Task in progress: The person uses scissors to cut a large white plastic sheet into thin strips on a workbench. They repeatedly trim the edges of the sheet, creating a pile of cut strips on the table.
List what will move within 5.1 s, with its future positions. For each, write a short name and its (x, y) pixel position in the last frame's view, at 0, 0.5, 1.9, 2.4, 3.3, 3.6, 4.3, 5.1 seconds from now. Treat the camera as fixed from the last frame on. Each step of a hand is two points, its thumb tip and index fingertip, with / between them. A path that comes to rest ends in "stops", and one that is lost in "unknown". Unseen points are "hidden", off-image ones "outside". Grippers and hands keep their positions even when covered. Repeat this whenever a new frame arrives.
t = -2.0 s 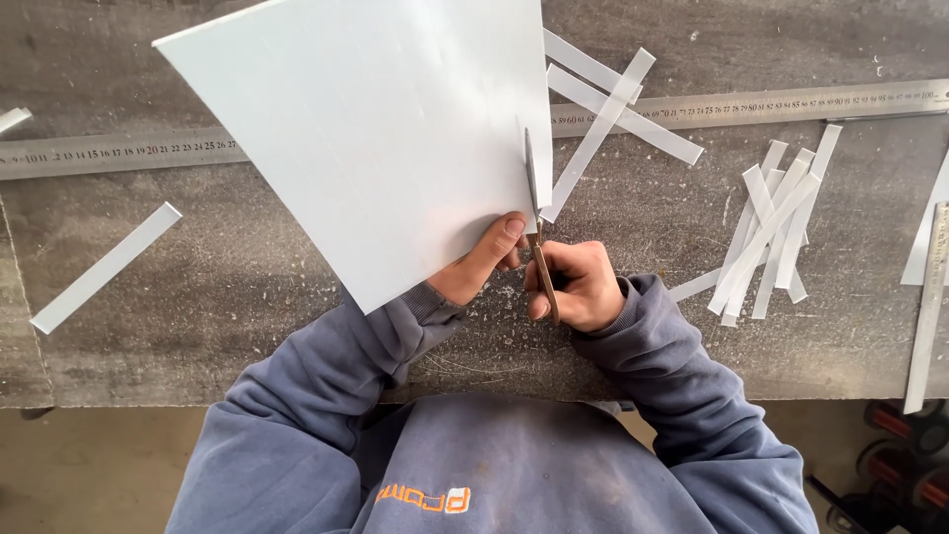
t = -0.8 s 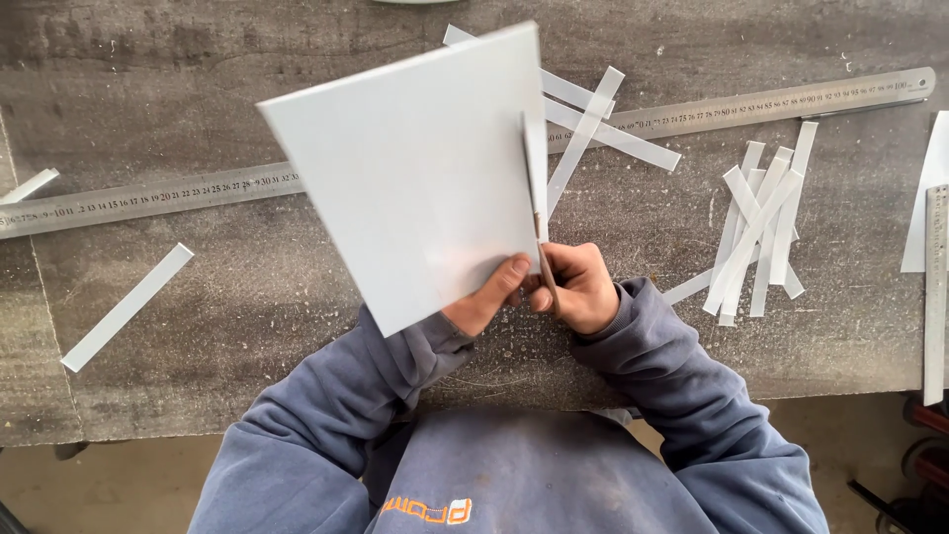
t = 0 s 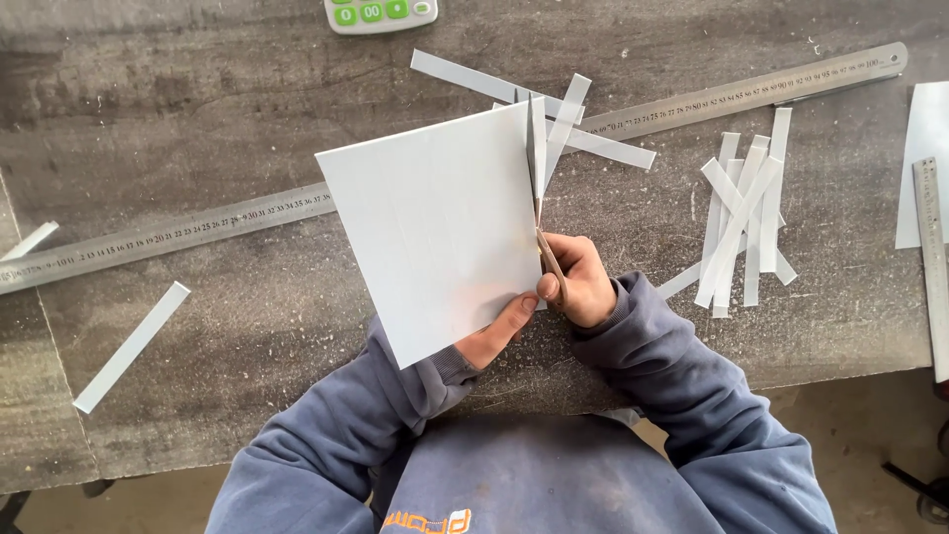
large white plastic sheet: (442, 227) (438, 232) (338, 172) (347, 181) (386, 199) (380, 195) (362, 189) (406, 182)
brass-handled scissors: (538, 225) (534, 220) (503, 271) (498, 273) (505, 271) (507, 268) (506, 263) (517, 257)
left hand: (534, 299)/(536, 281) (533, 294)/(536, 285) (452, 248)/(467, 242) (463, 254)/(473, 252) (468, 259)/(464, 231) (470, 258)/(465, 229) (470, 255)/(460, 226) (496, 271)/(506, 274)
right hand: (548, 286)/(513, 251) (533, 286)/(511, 260) (508, 353)/(506, 308) (509, 354)/(491, 298) (511, 349)/(512, 311) (513, 352)/(516, 313) (515, 352)/(519, 316) (514, 333)/(510, 306)

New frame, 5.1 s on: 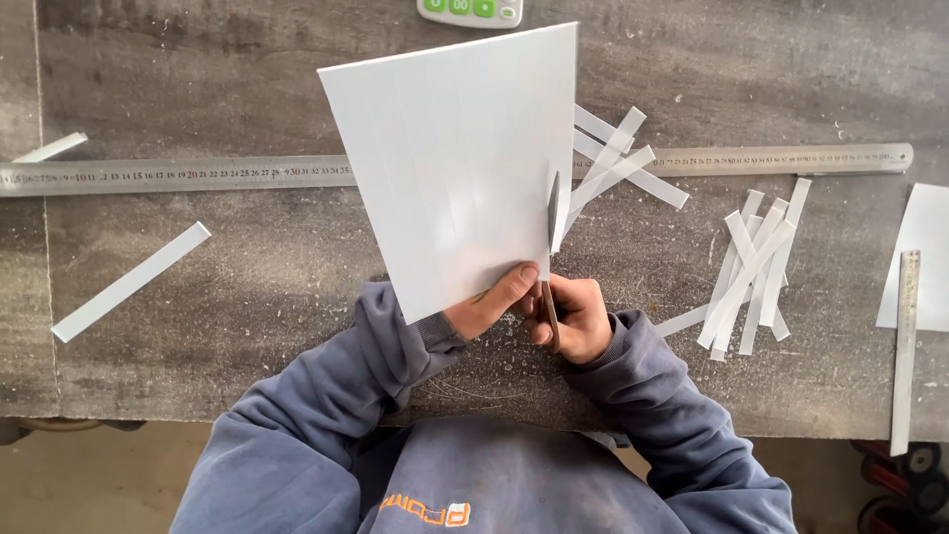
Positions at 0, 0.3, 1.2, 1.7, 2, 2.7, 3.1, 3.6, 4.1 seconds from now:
large white plastic sheet: (460, 168) (461, 173) (490, 207) (502, 224) (504, 229) (530, 235) (470, 154) (432, 115) (507, 171)
brass-handled scissors: (549, 264) (548, 264) (565, 244) (579, 240) (581, 238) (622, 236) (599, 251) (548, 266) (583, 250)
left hand: (530, 272)/(534, 279) (534, 275)/(534, 287) (546, 294)/(554, 280) (560, 312)/(559, 314) (562, 314)/(564, 316) (528, 327)/(545, 295) (504, 252)/(516, 242) (488, 228)/(507, 223) (518, 268)/(530, 263)
right hand: (535, 337)/(529, 311) (531, 333)/(525, 308) (562, 319)/(526, 290) (567, 309)/(537, 271) (562, 305)/(541, 281) (571, 282)/(568, 252) (553, 332)/(546, 247) (553, 349)/(532, 306) (579, 327)/(541, 277)

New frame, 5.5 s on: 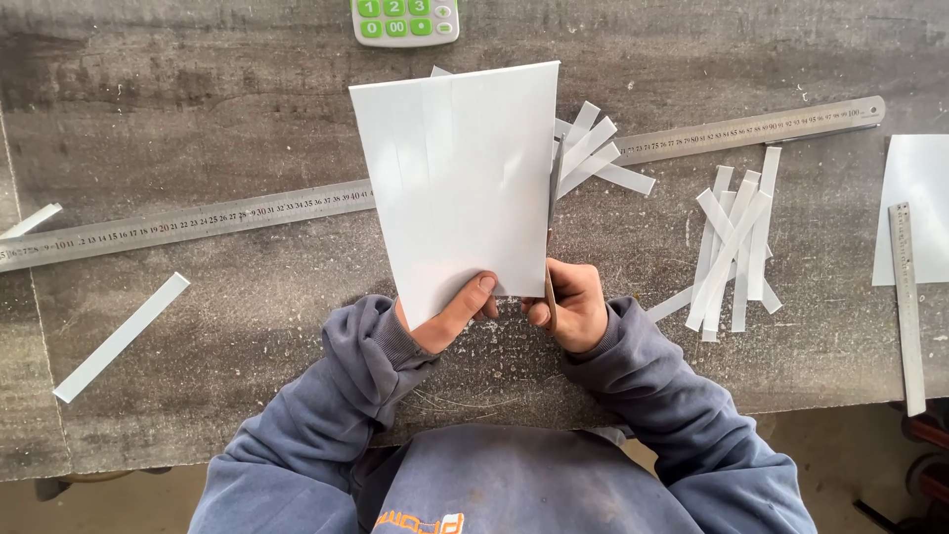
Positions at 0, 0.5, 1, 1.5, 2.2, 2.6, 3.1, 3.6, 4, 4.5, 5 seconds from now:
large white plastic sheet: (460, 190) (455, 190) (443, 183) (419, 175) (395, 150) (393, 156) (391, 154) (392, 155) (388, 160) (387, 161) (379, 166)
brass-handled scissors: (550, 237) (543, 237) (552, 219) (621, 188) (507, 274) (505, 274) (506, 275) (506, 268) stops
left hand: (486, 281)/(498, 275) (482, 278)/(493, 269) (475, 273)/(485, 269) (466, 264)/(477, 263) (454, 254)/(476, 240) (453, 251)/(474, 234) (450, 248)/(476, 233) (456, 247)/(473, 226) (450, 250)/(474, 237) stops
right hand: (535, 320)/(513, 280) (526, 310)/(515, 286) (531, 297)/(535, 286) (628, 270)/(563, 249) (515, 351)/(510, 312) (517, 353)/(507, 313) (525, 353)/(509, 318) (527, 348)/(513, 321) (517, 351)/(516, 324) stops

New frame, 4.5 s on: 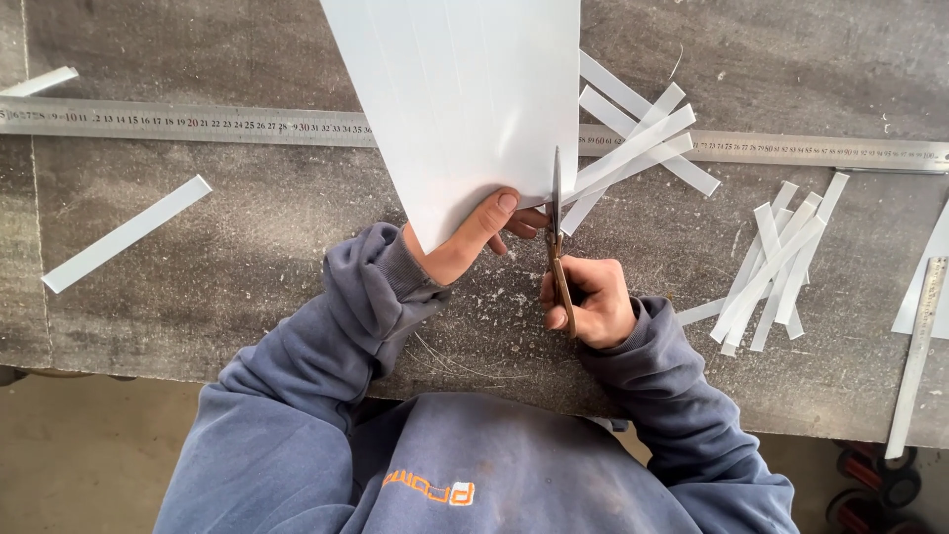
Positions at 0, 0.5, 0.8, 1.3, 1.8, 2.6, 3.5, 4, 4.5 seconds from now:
large white plastic sheet: (463, 89) (453, 92) (447, 88) (456, 93) (478, 110) (496, 137) (527, 199) (526, 202) (352, 55)
brass-handled scissors: (555, 237) (552, 234) (551, 233) (555, 230) (565, 226) (571, 222) (610, 220) (607, 221) (554, 233)
left hand: (509, 199)/(529, 186) (505, 196)/(528, 191) (502, 196)/(527, 199) (515, 208)/(533, 210) (526, 226)/(544, 235) (536, 246)/(551, 254) (548, 293)/(559, 290) (550, 292)/(560, 289) (459, 194)/(480, 200)
right hand: (547, 323)/(550, 299) (541, 318)/(549, 298) (541, 314)/(551, 296) (542, 308)/(551, 292) (552, 299)/(554, 288) (558, 294)/(550, 281) (613, 285)/(566, 241) (598, 286)/(561, 260) (563, 313)/(547, 291)

